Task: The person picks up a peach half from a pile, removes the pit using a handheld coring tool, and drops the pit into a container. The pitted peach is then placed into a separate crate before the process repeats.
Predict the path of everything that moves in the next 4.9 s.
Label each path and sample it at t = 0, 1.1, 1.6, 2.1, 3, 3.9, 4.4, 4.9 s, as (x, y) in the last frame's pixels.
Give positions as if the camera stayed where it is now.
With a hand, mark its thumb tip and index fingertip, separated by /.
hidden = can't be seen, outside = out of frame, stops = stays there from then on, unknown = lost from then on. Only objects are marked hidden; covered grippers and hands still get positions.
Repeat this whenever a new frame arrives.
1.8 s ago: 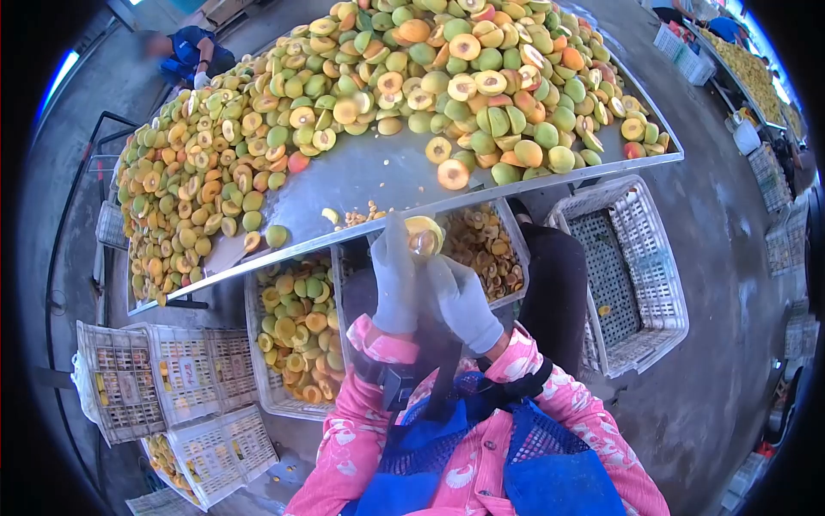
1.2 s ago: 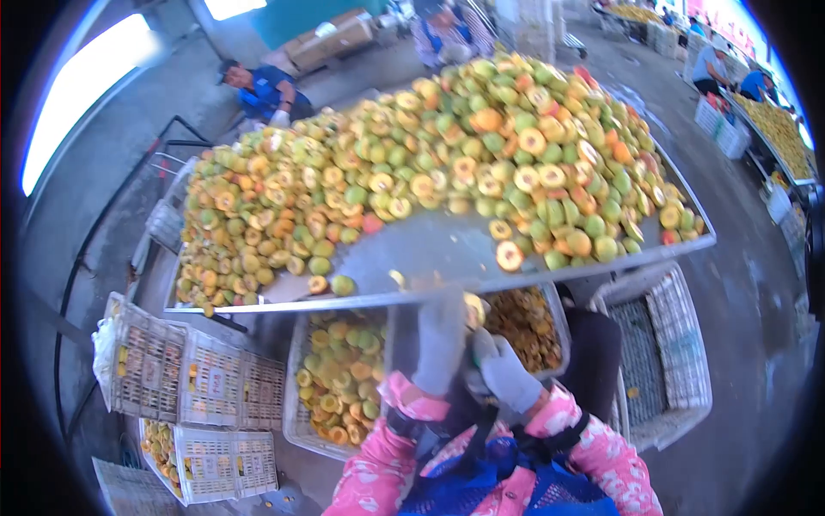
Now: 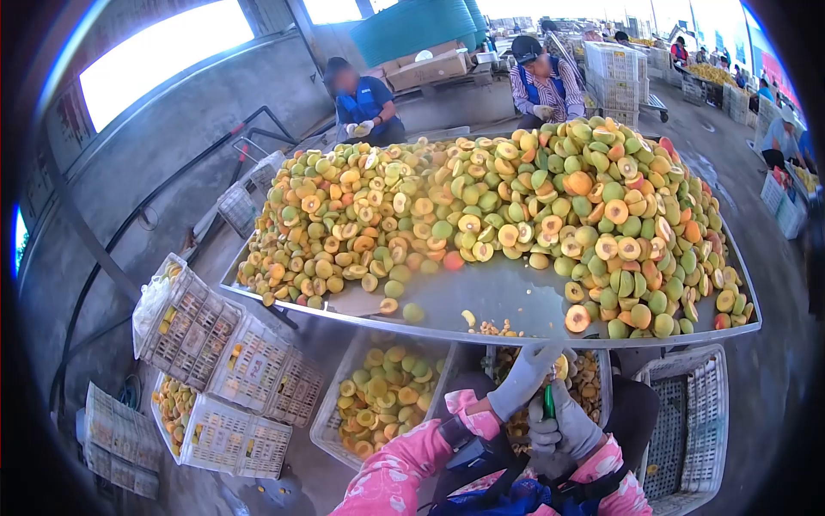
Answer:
green-handled coring tool: (548, 399) (550, 376) (588, 379) (545, 377) (554, 399) (565, 373) (549, 381) (530, 390)
yellow-green peach half: (559, 368) (433, 349) hidden hidden hidden hidden hidden hidden
orange-fleshed peach half: (577, 319) (577, 319) (581, 319) (543, 362) (550, 368) hidden hidden hidden
yellow peach half: (575, 292) (575, 292) (575, 292) (575, 292) (575, 292) (564, 303) (540, 359) (532, 373)
left hand: (561, 343)/(570, 358) (450, 335)/(441, 335) (587, 321)/(579, 306) (535, 341)/(550, 346) (536, 347)/(553, 356) (571, 305)/(562, 292) (531, 342)/(539, 349) (531, 359)/(537, 361)
right hand: (564, 378)/(542, 416) (546, 380)/(554, 384) (583, 380)/(585, 381) (545, 379)/(542, 384) (563, 387)/(549, 415) (568, 374)/(556, 398) unknown

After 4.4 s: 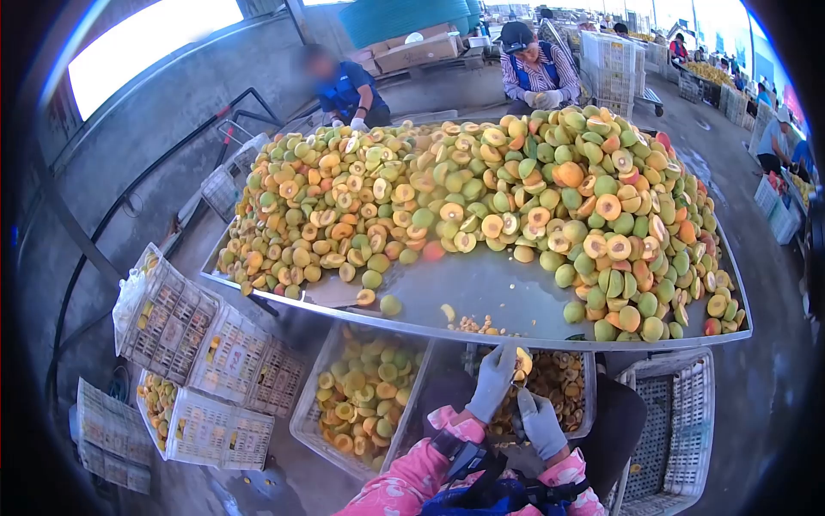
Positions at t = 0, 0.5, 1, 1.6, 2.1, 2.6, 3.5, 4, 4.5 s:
green-handled coring tool: (531, 384) (510, 395) (515, 409) (522, 429) (527, 420) (567, 395) (537, 382) (542, 396) (546, 417)
yellow peach half: (521, 362) (512, 381) (526, 389) (539, 396) (501, 382) hidden hidden hidden hidden
green-skinned peach half: (550, 261) (550, 261) (550, 261) (550, 261) (550, 261) (572, 273) (551, 368) (555, 386) (561, 390)
left hand: (513, 344)/(521, 351) (511, 365)/(518, 365) (516, 376)/(526, 371) (534, 371)/(547, 385) (480, 355)/(500, 362) (566, 284)/(564, 269) (556, 359)/(557, 345) (549, 356)/(567, 364) (562, 363)/(573, 375)

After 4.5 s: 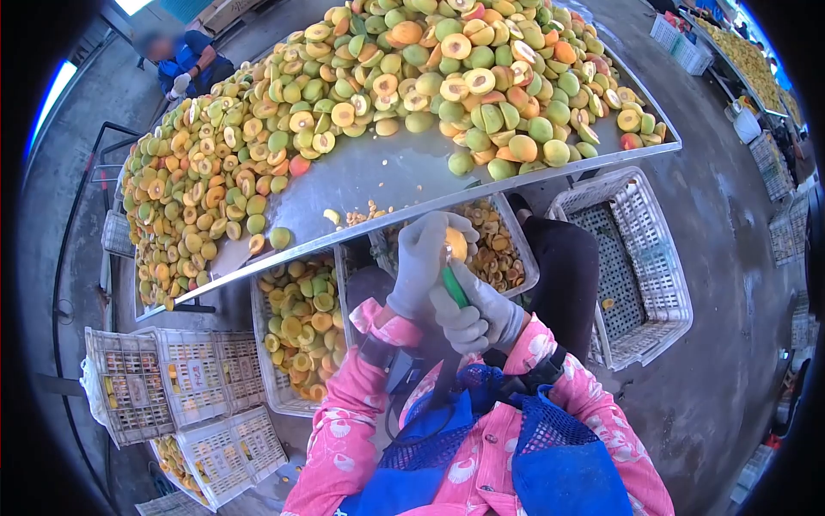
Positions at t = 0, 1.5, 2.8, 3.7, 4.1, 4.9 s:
green-handled coring tool: (452, 283) (440, 248) (448, 257) (407, 235) (422, 247) (454, 275)
green peach half: (460, 163) (433, 222) (296, 288) hidden hidden hidden
green peach half: (280, 237) (280, 237) (280, 237) (385, 208) (419, 230) (455, 240)
left hand: (443, 215)/(466, 224) (412, 197)/(439, 199) (300, 270)/(294, 270) (380, 206)/(379, 191) (406, 216)/(419, 209) (437, 208)/(467, 219)
right hand: (459, 256)/(454, 304) (448, 238)/(438, 274) (447, 244)/(445, 277) (412, 241)/(414, 271) (433, 248)/(429, 282) (461, 247)/(453, 297)

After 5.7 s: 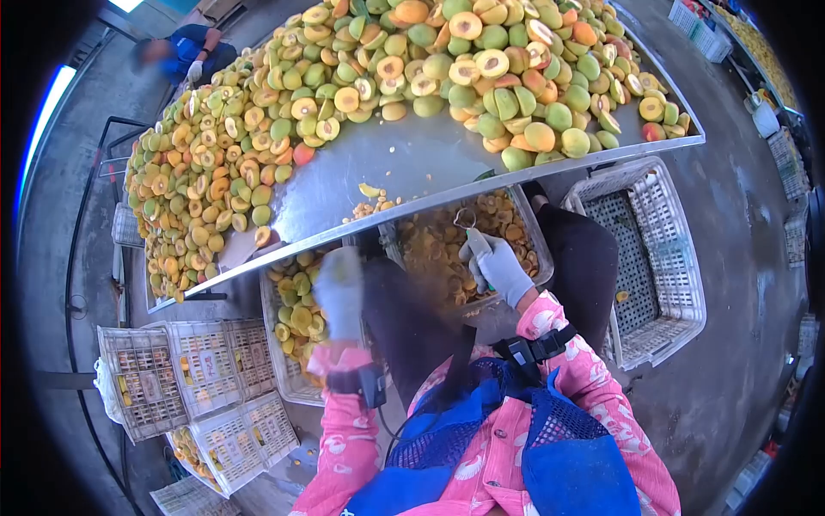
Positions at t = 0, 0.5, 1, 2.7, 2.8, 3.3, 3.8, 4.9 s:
green-handled coring tool: (469, 230) (469, 233) (466, 219) (442, 276) (440, 257) (471, 230) (431, 266) (459, 266)
yellow-orange peach half: (394, 111) (394, 108) (395, 143) (362, 262) hidden hidden hidden hidden
pale yellow peach half: hidden hidden (403, 125) (402, 184) (402, 184) (392, 180) (415, 260) hidden
left hand: (354, 255)/(349, 249) (394, 122)/(388, 106) (398, 138)/(392, 133) (340, 248)/(358, 245) (317, 248)/(307, 246) (409, 173)/(394, 172) (388, 231)/(431, 229) (316, 253)/(306, 249)
right hand: (470, 231)/(466, 258) (462, 242)/(463, 245) (461, 226)/(461, 231) (444, 263)/(436, 304) (442, 253)/(443, 281) (461, 227)/(476, 232) (436, 277)/(436, 293) (460, 250)/(457, 286)

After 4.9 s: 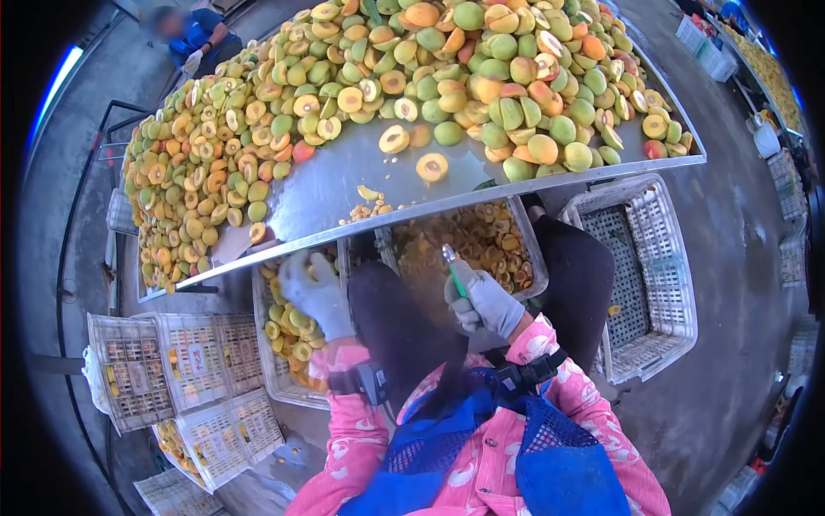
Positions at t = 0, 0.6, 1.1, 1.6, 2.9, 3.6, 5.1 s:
green-handled coring tool: (455, 275) (447, 216) (439, 261) (442, 268) (457, 299) (448, 273) (441, 263)
yellow peach half with reddish center: (432, 166) (433, 193) (434, 239) (440, 246) (451, 249) (431, 241) hidden
oval yellow peach half: (393, 139) (393, 139) (393, 139) (393, 139) (393, 139) (393, 139) (433, 248)
left hand: (311, 254)/(301, 249) (443, 190)/(437, 182) (411, 218)/(444, 221) (411, 231)/(442, 228) (436, 229)/(462, 231) (414, 219)/(438, 226) (411, 234)/(428, 225)
right hand: (458, 259)/(452, 295) (455, 219)/(448, 252) (444, 262)/(433, 292) (445, 272)/(436, 299) (464, 268)/(455, 326) (456, 251)/(444, 293) (443, 276)/(437, 295)

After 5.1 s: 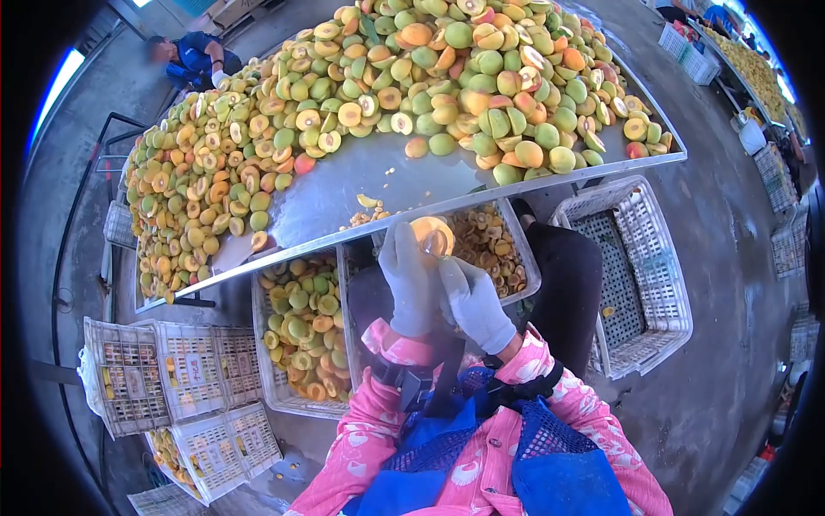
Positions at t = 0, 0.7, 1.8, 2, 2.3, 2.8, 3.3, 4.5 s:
green-handled coring tool: (440, 253) (444, 291) (443, 294) (450, 289) (448, 289) (473, 257) (453, 267) (444, 287)
oval yellow peach half: (432, 237) (432, 249) (440, 255) (444, 250) (448, 249) (330, 285) hidden hidden
left hand: (411, 225)/(426, 219) (431, 232)/(440, 229) (434, 238)/(449, 236) (439, 236)/(451, 231) (441, 225)/(460, 227) (305, 282)/(325, 273) (312, 293)/(301, 290) (329, 319)/(329, 320)
right hand: (442, 263)/(436, 283) (446, 264)/(444, 312) (444, 269)/(441, 313) (451, 267)/(450, 311) (454, 266)/(449, 311) (465, 249)/(469, 266) (448, 269)/(457, 268) (439, 292)/(450, 288)

